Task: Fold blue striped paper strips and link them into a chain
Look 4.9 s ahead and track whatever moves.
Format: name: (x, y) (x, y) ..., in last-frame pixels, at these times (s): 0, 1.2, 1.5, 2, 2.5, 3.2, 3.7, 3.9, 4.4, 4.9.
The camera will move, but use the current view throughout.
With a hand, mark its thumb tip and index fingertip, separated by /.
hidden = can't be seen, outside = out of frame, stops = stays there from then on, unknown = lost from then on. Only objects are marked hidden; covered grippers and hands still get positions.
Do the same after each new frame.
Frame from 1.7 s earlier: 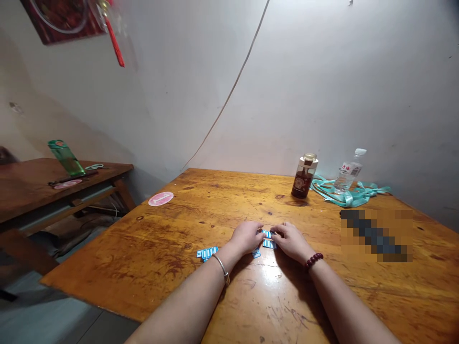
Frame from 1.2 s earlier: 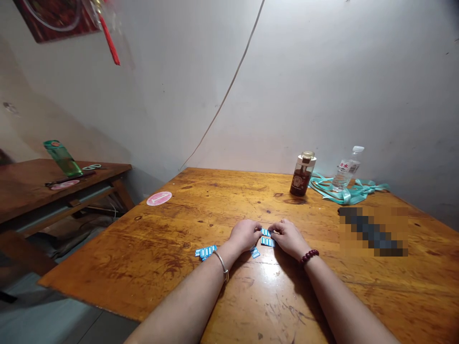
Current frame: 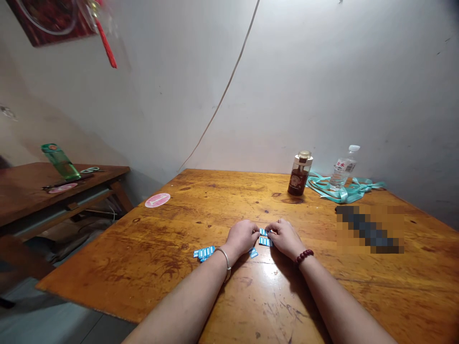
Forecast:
blue striped paper strip: (253, 253) (253, 253) (253, 253) (253, 253) (253, 253) (253, 253) (248, 255) (250, 256) (262, 229) (264, 235)
bunch of blue striped paper strips: hidden hidden hidden hidden hidden (246, 223) (238, 228) (240, 230) (250, 230) (255, 234)
left hand: (261, 233)/(259, 234) (254, 236)/(252, 237) (250, 249)/(252, 242) (257, 234)/(257, 234) (262, 233)/(262, 233) (258, 222)/(257, 222) (244, 214)/(245, 216) (246, 220)/(246, 217) (255, 228)/(258, 223) (257, 236)/(264, 227)
right hand: (271, 231)/(266, 232) (272, 242)/(271, 241) (273, 232)/(271, 234) (271, 228)/(269, 230) (272, 230)/(270, 233) (273, 226)/(270, 224) (252, 255)/(253, 257) (256, 251)/(256, 256) (263, 231)/(263, 222) (268, 227)/(269, 226)

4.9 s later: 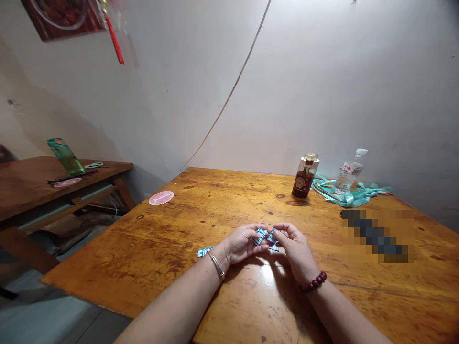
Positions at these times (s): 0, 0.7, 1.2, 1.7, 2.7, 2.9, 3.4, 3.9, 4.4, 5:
blue striped paper strip: (270, 237) (274, 232) (279, 227) (274, 227) (267, 236) (269, 235) (272, 231) (275, 230) (270, 235) hidden
bunch of blue striped paper strips: (260, 235) (260, 232) (254, 227) (258, 231) (261, 232) (260, 232) (264, 232) (261, 225) (262, 229) (265, 233)
left hand: (263, 238)/(270, 229) (261, 233)/(263, 223) (257, 226)/(256, 221) (258, 226)/(262, 225) (262, 232)/(261, 222) (261, 230)/(262, 225) (265, 240)/(266, 220) (261, 231)/(261, 224) (262, 227)/(263, 228) (268, 233)/(266, 234)
right hand: (275, 229)/(275, 228) (279, 228)/(280, 223) (285, 225)/(286, 224) (279, 229)/(279, 222) (273, 234)/(273, 236) (275, 232)/(275, 234) (282, 231)/(277, 229) (280, 229)/(279, 222) (275, 230)/(275, 229) (272, 231)/(268, 233)

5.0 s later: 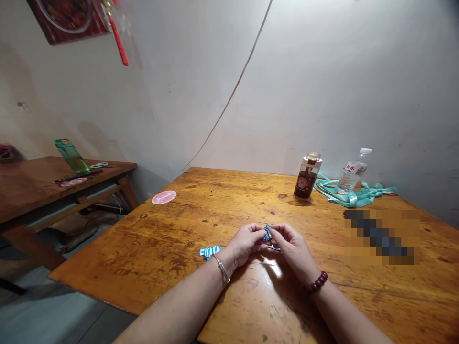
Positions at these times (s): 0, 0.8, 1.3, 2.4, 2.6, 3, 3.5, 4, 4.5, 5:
right hand: (274, 231)/(270, 233) (284, 234)/(282, 240) unknown

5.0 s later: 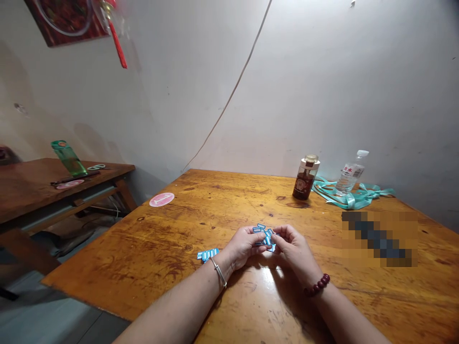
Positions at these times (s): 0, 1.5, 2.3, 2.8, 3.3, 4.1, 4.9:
left hand: (268, 236)/(271, 234) (259, 228)/(261, 228) (265, 231)/(268, 232) (270, 237)/(271, 239) (269, 236)/(270, 238) (267, 235)/(270, 236) (267, 236)/(267, 234)
right hand: (273, 234)/(273, 234) (279, 233)/(278, 227) (276, 233)/(275, 241) (275, 235)/(273, 241) (275, 236)/(272, 232) (274, 235)/(274, 241) (280, 231)/(283, 224)

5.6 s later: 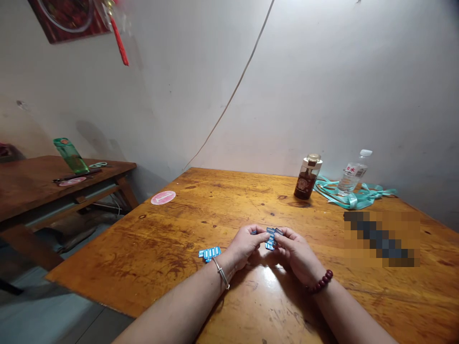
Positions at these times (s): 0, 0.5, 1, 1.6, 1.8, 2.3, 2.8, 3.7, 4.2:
bunch of blue striped paper strips: (270, 237) (271, 237) (272, 236) (259, 234) (263, 234) (268, 240) (264, 236) (257, 234) (263, 236)
left hand: (270, 235)/(267, 237) (269, 235)/(265, 238) (270, 234)/(267, 237) (266, 235)/(265, 229) (269, 234)/(269, 234) (271, 234)/(276, 240) (264, 229)/(271, 229) (258, 223)/(263, 227) (270, 235)/(267, 235)
right hand: (276, 234)/(274, 234) (275, 236)/(271, 236) (276, 234)/(272, 235) (284, 231)/(283, 220) (282, 232)/(275, 232) (276, 232)/(278, 241) (282, 229)/(282, 235) (280, 229)/(279, 236) (279, 231)/(277, 236)

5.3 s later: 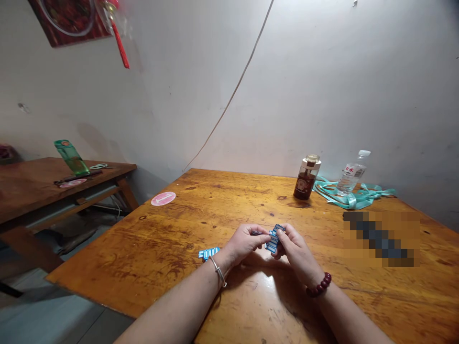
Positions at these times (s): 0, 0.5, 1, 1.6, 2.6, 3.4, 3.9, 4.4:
blue striped paper strip: hidden hidden hidden (289, 239) (301, 248) (297, 248) stops
left hand: (271, 236)/(271, 239) (271, 237)/(271, 239) (272, 239)/(270, 240) (264, 231)/(262, 232) (265, 232)/(263, 234) stops
right hand: (279, 229)/(275, 236) (279, 229)/(279, 236) (283, 227)/(281, 237) (288, 236)/(290, 240) (300, 238)/(304, 241) (300, 248)/(302, 245) (302, 252)/(301, 250) (300, 252)/(300, 252)

